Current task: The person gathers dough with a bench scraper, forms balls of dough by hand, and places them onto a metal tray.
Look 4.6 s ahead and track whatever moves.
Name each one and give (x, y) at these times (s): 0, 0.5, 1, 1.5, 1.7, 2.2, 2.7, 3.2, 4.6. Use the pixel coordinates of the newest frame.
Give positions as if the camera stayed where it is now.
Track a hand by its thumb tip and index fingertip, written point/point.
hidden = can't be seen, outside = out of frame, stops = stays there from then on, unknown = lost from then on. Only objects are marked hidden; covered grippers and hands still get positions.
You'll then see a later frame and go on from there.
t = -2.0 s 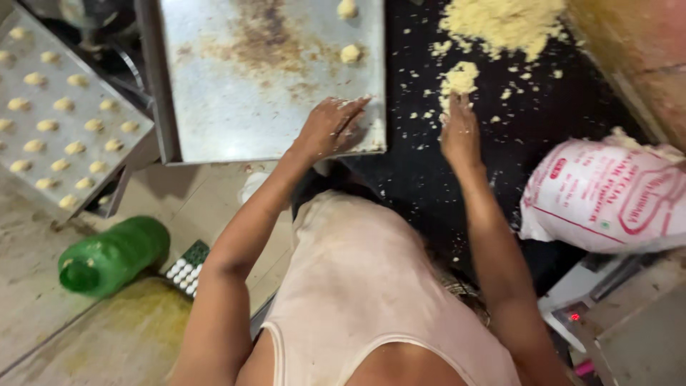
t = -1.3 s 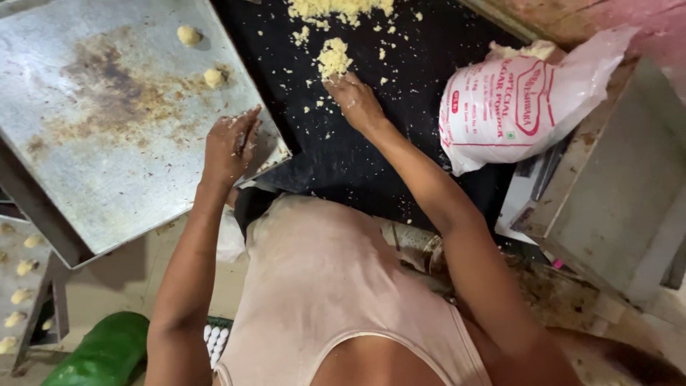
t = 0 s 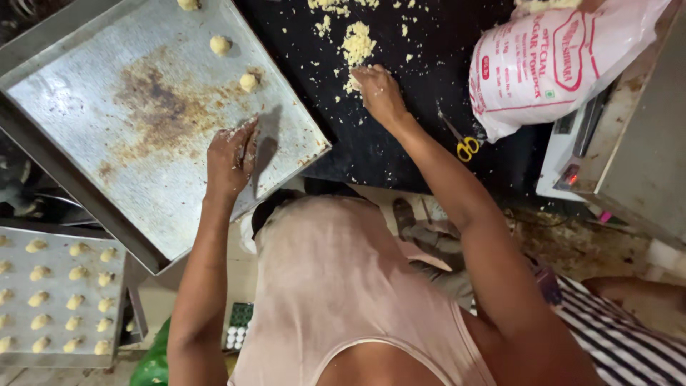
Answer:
yellow dough ball: (354, 83) (347, 85) (328, 73) (325, 83) (321, 81) (332, 81) (326, 83) (324, 88) (319, 90)
left hand: (250, 142)/(253, 120) (251, 146)/(253, 126) (279, 121)/(282, 99) (287, 113)/(287, 94) (300, 102)/(298, 82) (322, 81)/(322, 80) (308, 60)/(318, 39) (284, 91)/(297, 73) (265, 89)/(264, 75)
right hand: (366, 82)/(354, 66) (359, 82)/(343, 70) (334, 86)/(323, 61) (330, 89)/(324, 77) (327, 86)/(325, 78) (334, 90)/(330, 72) (339, 93)/(325, 80) (324, 92)/(318, 74) (325, 103)/(316, 74)

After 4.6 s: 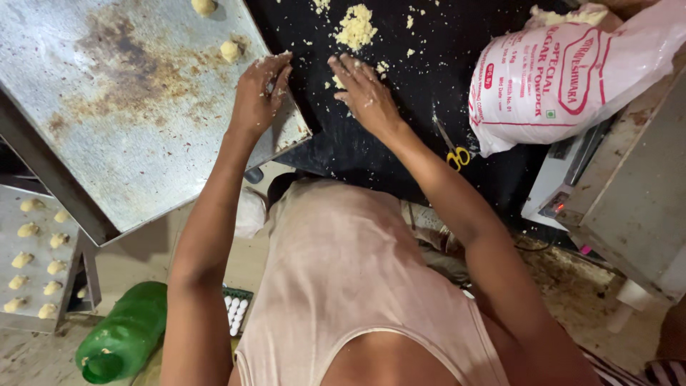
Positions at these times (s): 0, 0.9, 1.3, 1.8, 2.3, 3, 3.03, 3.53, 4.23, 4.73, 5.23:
yellow dough ball: (339, 80) (352, 83) (356, 73) (357, 72) (341, 86) (345, 89) (342, 86) (269, 84) (263, 79) (258, 75) (258, 75)
left hand: (289, 70)/(290, 55) (276, 80)/(280, 68) (280, 82)/(283, 70) (296, 81)/(298, 69) (299, 88)/(295, 72) (238, 101)/(232, 85) (236, 100)/(230, 85) (234, 91)/(232, 75) (269, 98)/(273, 78) (258, 77)/(247, 51) (271, 83)/(266, 60)
right hand: (343, 94)/(339, 64) (345, 96)/(351, 66) (348, 91)/(361, 55) (350, 80)/(355, 51) (342, 92)/(333, 70) (347, 91)/(337, 77) (342, 89)/(334, 74) (278, 98)/(273, 69) (351, 77)/(367, 50) outside outside

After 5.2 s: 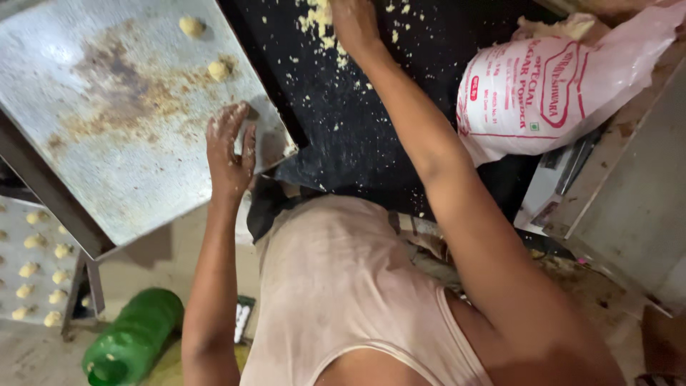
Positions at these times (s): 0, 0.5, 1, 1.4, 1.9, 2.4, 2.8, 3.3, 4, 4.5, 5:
yellow dough ball: hidden (354, 41) (349, 52) (345, 62) (361, 72) (360, 96) (369, 80) (370, 81) (391, 66) (375, 45) (342, 50)
left hand: (251, 129)/(243, 108) (249, 122)/(249, 102) (264, 130)/(269, 113) (314, 119)/(313, 92) (317, 107)/(314, 93) (325, 106)/(321, 82) (319, 127)/(318, 106) (311, 127)/(313, 107) (294, 126)/(297, 106) (296, 127)/(302, 110) (300, 131)/(305, 116)
right hand: (341, 13)/(338, 5) (359, 51)/(350, 33) (359, 72)/(346, 49) (346, 74)/(355, 42) (362, 83)/(360, 58) (378, 109)/(365, 72) (371, 86)/(362, 67) (370, 87)/(366, 66) (400, 75)/(404, 45) (382, 54)/(373, 45) (348, 61)/(335, 46)

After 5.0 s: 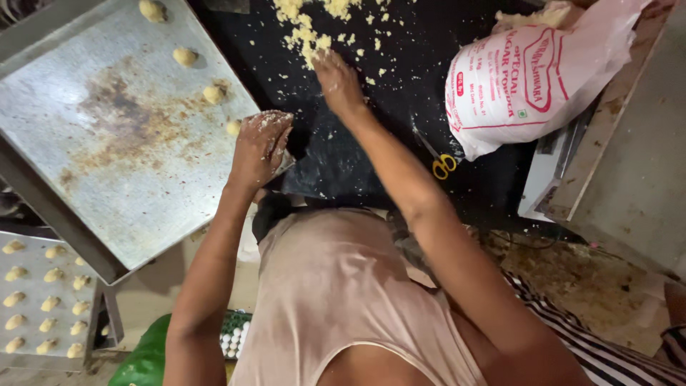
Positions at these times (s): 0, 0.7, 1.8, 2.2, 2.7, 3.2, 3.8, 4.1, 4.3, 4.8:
yellow dough ball: (318, 56) (307, 65) (328, 72) (337, 75) (328, 74) (323, 82) (317, 91) (313, 90) (309, 89) (303, 96)
left hand: (285, 131)/(288, 116) (283, 135)/(285, 120) (283, 136)/(287, 122) (279, 132)/(285, 116) (282, 131)/(287, 118) (281, 136)/(286, 121) (276, 138)/(281, 122) (280, 139)/(283, 124) (279, 141)/(282, 126) (273, 141)/(276, 124)
right hand: (326, 66)/(311, 52) (318, 75)/(306, 67) (332, 72)/(326, 60) (346, 78)/(337, 61) (332, 80)/(320, 63) (323, 86)/(309, 73) (322, 110)/(314, 81) (316, 94)/(302, 84) (309, 108)/(307, 77) (309, 107)/(298, 82)

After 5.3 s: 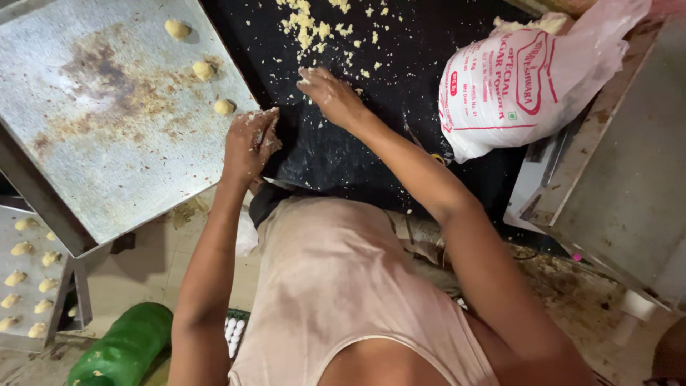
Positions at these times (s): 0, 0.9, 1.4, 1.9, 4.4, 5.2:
yellow dough ball: (224, 106) (224, 106) (259, 105) (263, 102) (229, 102) (229, 102)
yellow dough ball: (313, 86) (322, 83) (327, 87) (328, 93) hidden hidden
left hand: (274, 128)/(277, 111) (244, 121)/(241, 106) (258, 119)/(256, 94) (261, 119)/(251, 92) (269, 111)/(270, 97) (295, 104)/(297, 92)
right hand: (307, 87)/(295, 77) (322, 97)/(322, 69) (328, 100)/(324, 71) (330, 96)/(319, 82) (364, 33)/(353, 7) (362, 64)/(344, 51)

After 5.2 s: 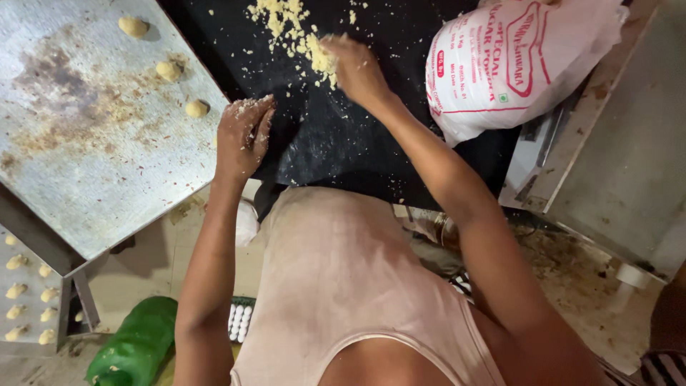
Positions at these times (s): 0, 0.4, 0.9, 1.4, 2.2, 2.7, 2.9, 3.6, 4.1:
yellow dough ball: (325, 59) (329, 59) (334, 70) (314, 74) (300, 67) (310, 86) (311, 87) (297, 84) hidden
left hand: (269, 114)/(270, 101) (272, 118)/(273, 105) (275, 122)/(276, 109) (264, 124)/(264, 111) (282, 83)/(275, 44) (284, 76)/(287, 23) (269, 67)/(275, 17) (255, 80)/(270, 34) (253, 83)/(264, 30)
right hand: (340, 60)/(320, 47) (334, 59)/(321, 48) (335, 83)/(323, 61) (337, 77)/(313, 58) (303, 79)/(295, 65) (315, 91)/(309, 73) (312, 97)/(309, 75) (307, 94)/(296, 76) (294, 98)/(296, 69)

